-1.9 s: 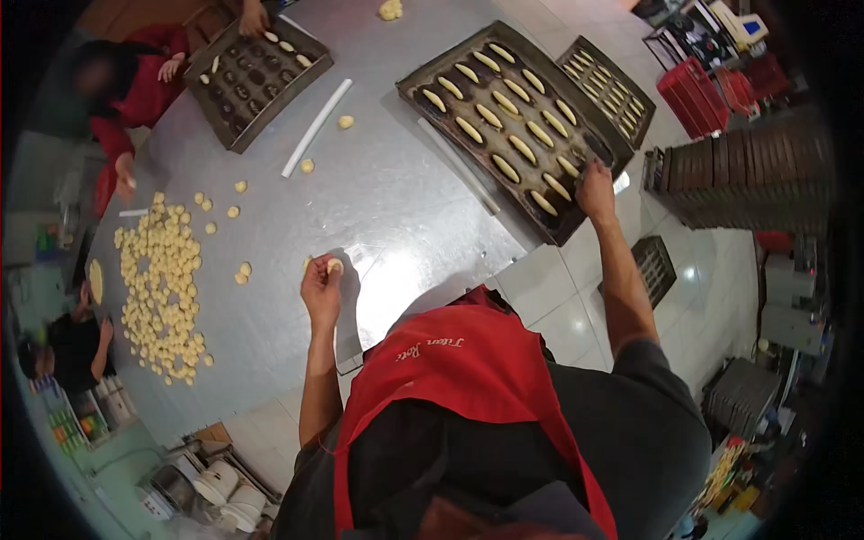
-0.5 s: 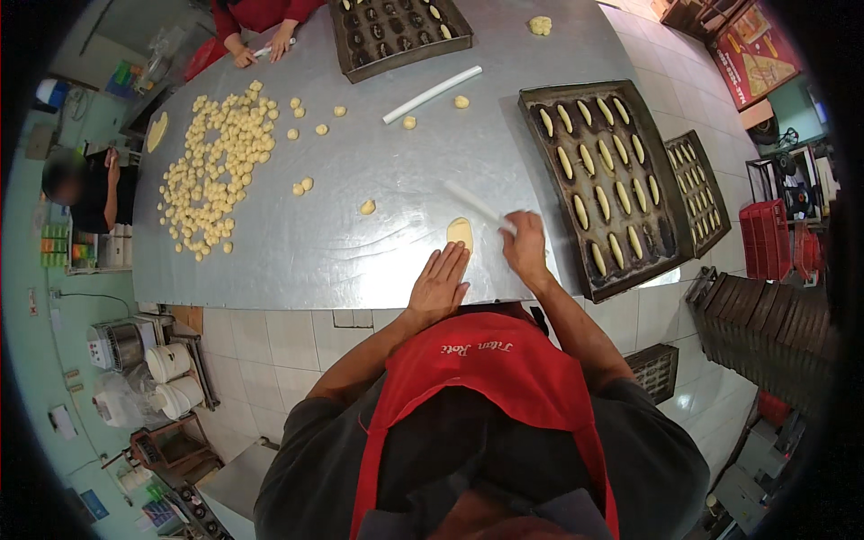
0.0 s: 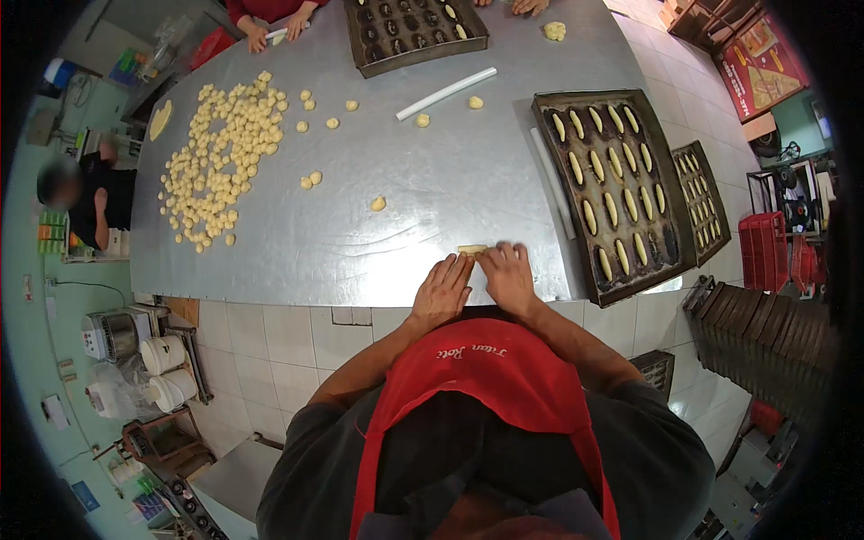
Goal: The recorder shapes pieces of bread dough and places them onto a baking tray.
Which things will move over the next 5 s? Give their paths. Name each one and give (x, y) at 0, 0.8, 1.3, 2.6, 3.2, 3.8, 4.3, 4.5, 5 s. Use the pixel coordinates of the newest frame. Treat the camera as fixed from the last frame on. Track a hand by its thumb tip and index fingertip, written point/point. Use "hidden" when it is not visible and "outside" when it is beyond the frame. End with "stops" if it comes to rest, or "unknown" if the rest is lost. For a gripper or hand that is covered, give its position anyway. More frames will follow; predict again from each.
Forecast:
white rolling pin: (552, 182) (552, 182) (552, 182) (490, 239) (519, 192) stops
pale yellow dough piece: (471, 251) (455, 256) (650, 226) (658, 245) stops
pale yellow dough piece: (316, 177) (316, 179) (412, 216) (469, 226) (470, 235) (469, 240) (467, 244) (521, 232) (659, 239)
left hand: (469, 286)/(469, 257) (307, 187)/(297, 183) (414, 217)/(412, 210) (460, 237)/(451, 203) (469, 275)/(469, 249) (369, 252)/(356, 235) (368, 250)/(355, 232) (360, 251)/(348, 234) (356, 247)/(342, 232)
right hand: (483, 272)/(476, 249) (448, 252)/(456, 219) (655, 236)/(662, 227) (483, 252)/(486, 230) (484, 260)/(477, 239) (435, 219)/(443, 180) (486, 250)/(481, 243) (533, 241)/(531, 231) (669, 247)/(675, 239)

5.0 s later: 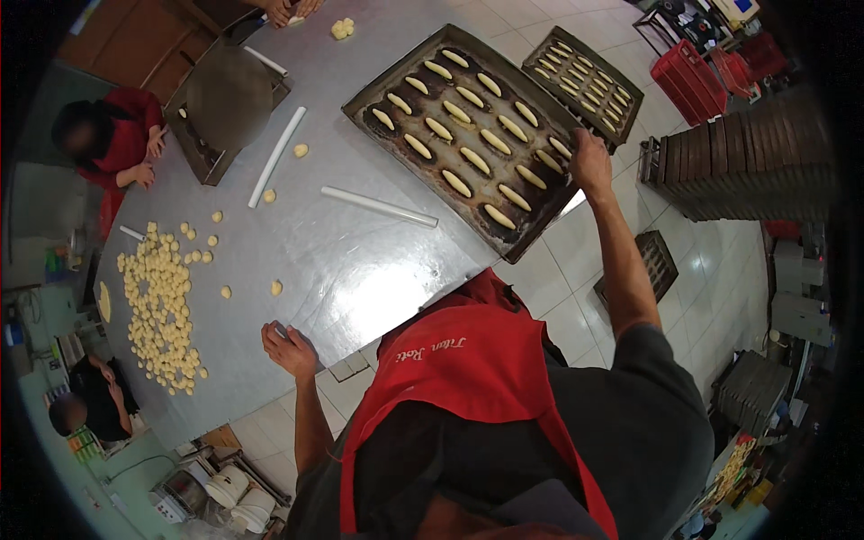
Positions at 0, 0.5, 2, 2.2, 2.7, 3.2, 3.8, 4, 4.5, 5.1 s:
dark metal baking tray: (468, 136) (468, 136) (615, 84) (603, 83) stops
pale yellow dough piece: (560, 146) (559, 144) (606, 124) (606, 124) (606, 124) (606, 124) hidden hidden hidden hidden
left hand: (288, 326)/(272, 320) (287, 324)/(272, 319) (444, 162)/(406, 151) (443, 147)/(407, 136) (441, 154)/(408, 140) (448, 142)/(412, 131) (512, 266)/(496, 242) (523, 352)/(522, 352) (549, 404)/(533, 397) (548, 427)/(532, 418)
right hand: (573, 149)/(574, 137) (551, 165)/(545, 152) (650, 162)/(642, 165) (626, 143)/(621, 147) (602, 148)/(607, 144) (583, 254)/(575, 249) (610, 322)/(597, 318) (606, 338)/(598, 340) (615, 319)/(608, 321) (606, 313)/(605, 313)

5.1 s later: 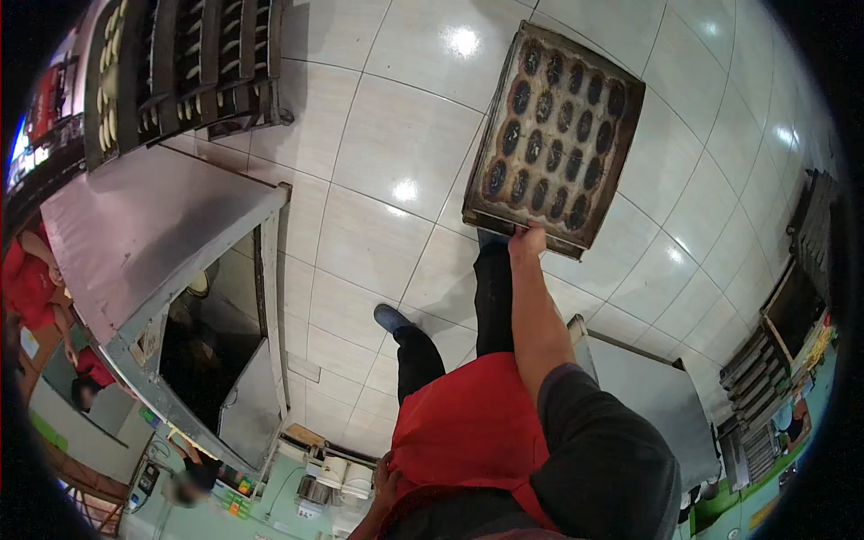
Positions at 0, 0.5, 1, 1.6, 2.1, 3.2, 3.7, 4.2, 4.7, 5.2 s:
white rolling pin: (147, 401) (147, 401) (147, 401) (147, 401) (149, 385) (150, 403) (160, 385) (170, 421) (184, 424) (143, 395)
dark metal baking tray: (555, 138) (543, 155) (157, 311) (124, 355) (130, 391) stops
left hand: (399, 469)/(390, 452) (421, 448)/(408, 433) (396, 434)/(397, 421) (380, 449)/(387, 441) (287, 439)/(290, 431) (198, 440)/(195, 434) (178, 420)/(168, 415) (189, 430)/(177, 424) (194, 425)/(181, 418) (199, 430)/(188, 424)
right hand: (533, 221)/(531, 220) (571, 265)/(564, 248) (283, 379)/(283, 371) (156, 387)/(176, 381) (152, 388)/(141, 374) (157, 406)/(152, 398) (166, 396)/(165, 389) (179, 411)/(173, 407) (191, 417)/(185, 411) (190, 422)/(185, 421)

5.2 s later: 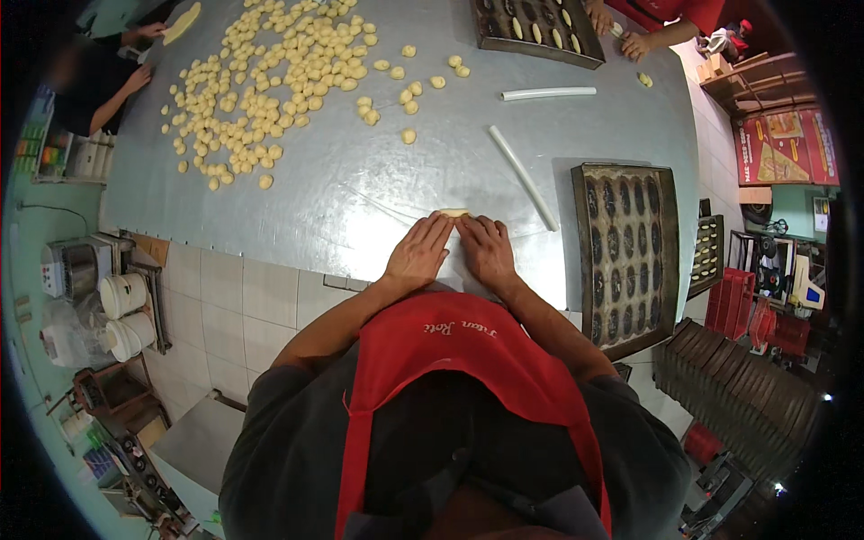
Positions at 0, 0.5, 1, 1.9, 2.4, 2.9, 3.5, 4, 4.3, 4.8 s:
pale yellow dough piece: (454, 213) (452, 215) (450, 217) (597, 202) stops
pale yellow dough piece: (265, 181) (265, 181) (355, 192) (413, 214) (411, 214) (414, 214) (414, 216) (415, 215) (415, 214) (423, 210)
left hand: (447, 248)/(447, 217) (293, 191)/(266, 186) (365, 191)/(351, 180) (412, 214)/(411, 204) (414, 213)/(410, 205) (418, 214)/(413, 203) (418, 215)/(415, 203) (420, 216)/(416, 204) (418, 214)/(417, 202) (427, 210)/(422, 191)
right hand: (469, 236)/(458, 216) (431, 223)/(444, 185) (471, 224)/(470, 211) (494, 215)/(495, 198) (495, 212)/(495, 198) unknown

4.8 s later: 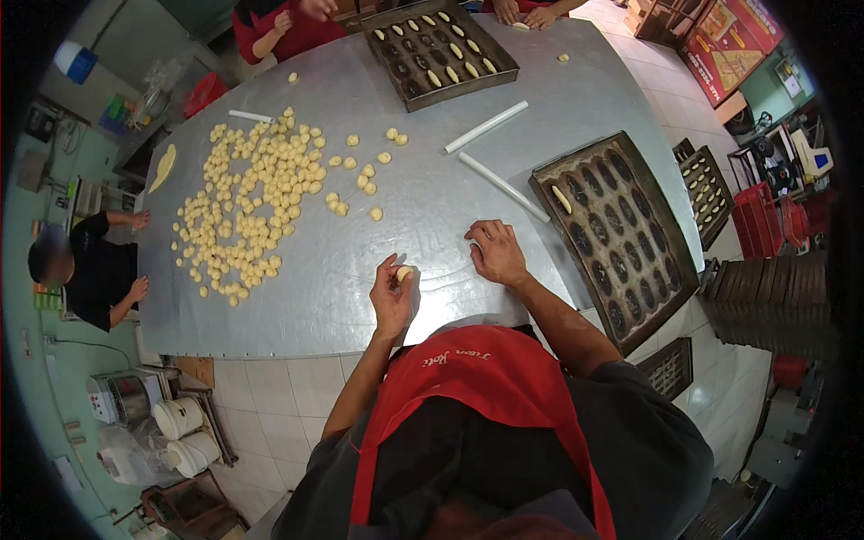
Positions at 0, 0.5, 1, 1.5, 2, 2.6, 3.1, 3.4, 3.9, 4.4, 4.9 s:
white rolling pin: (504, 186) (494, 209) (481, 228) (438, 254) (481, 202) (481, 202) (481, 202) (481, 202) (481, 202) (438, 264) (444, 238)
pale yellow dough piece: (404, 273) (413, 278) (438, 255) (434, 258) (441, 263) (437, 274) (433, 285) (470, 239) (580, 190) stops
pale yellow dough piece: hidden hidden (273, 262) (273, 262) (273, 262) (273, 262) (275, 265) (334, 272) (379, 275) (426, 260) (422, 264)
left hand: (411, 272)/(402, 258) (419, 281)/(414, 272) (443, 276)/(443, 256) (419, 241)/(404, 209) (442, 271)/(431, 246) (374, 294)/(365, 277) (283, 270)/(274, 264) (334, 272)/(330, 266) (379, 280)/(375, 268) (416, 265)/(401, 234) (440, 306)/(433, 276)
right hand: (477, 249)/(471, 236) (505, 229)/(506, 208) (495, 242)/(495, 226) (449, 246)/(450, 223) (454, 253)/(449, 232) (417, 289)/(419, 249) (427, 299)/(426, 267) (487, 248)/(483, 239) (543, 197)/(549, 185) (449, 262)/(439, 247) (455, 262)/(455, 248)

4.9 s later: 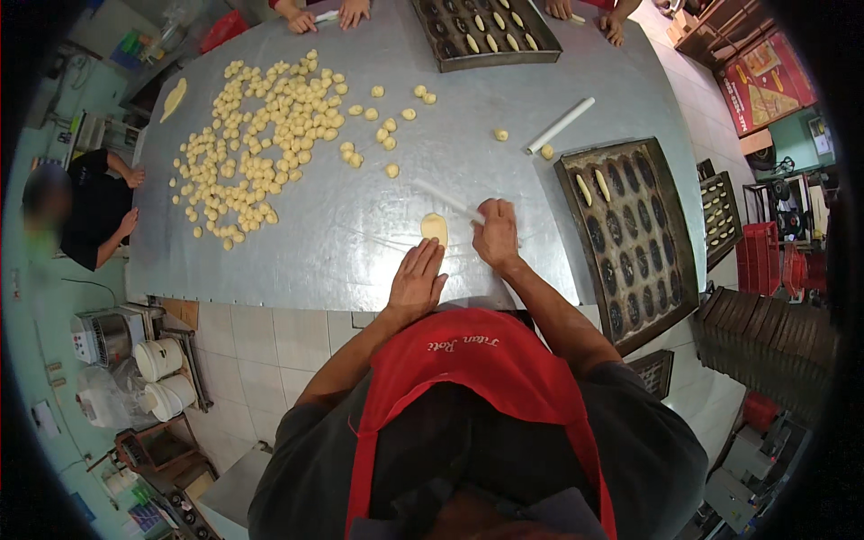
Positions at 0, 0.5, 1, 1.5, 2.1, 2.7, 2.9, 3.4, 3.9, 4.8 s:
white rolling pin: (459, 207) (492, 150) (492, 150) (492, 150) (492, 150) (430, 213) (448, 250) (489, 137) stops
pale yellow dough piece: (433, 229) (430, 246) (455, 226) (480, 206) (619, 179) stops
pale yellow dough piece: (271, 217) (271, 217) (274, 217) (351, 236) (436, 227) (434, 222) (434, 229) (438, 237) (525, 209) (649, 171)
left hand: (443, 276)/(441, 243) (434, 271)/(437, 253) (287, 220)/(278, 224) (351, 239)/(349, 236) (435, 232)/(429, 212) (409, 198)/(395, 165) (431, 260)/(425, 227) (437, 282)/(439, 251) (344, 167)/(335, 159) (335, 251)/(333, 247)
right hand: (465, 233)/(467, 219) (440, 239)/(431, 222) (399, 225)/(405, 187) (490, 213)/(492, 207) (503, 167)/(510, 157) (440, 206)/(439, 182) (461, 256)/(460, 236) (462, 254)/(449, 240) (408, 230)/(410, 196) (658, 167)/(665, 166)

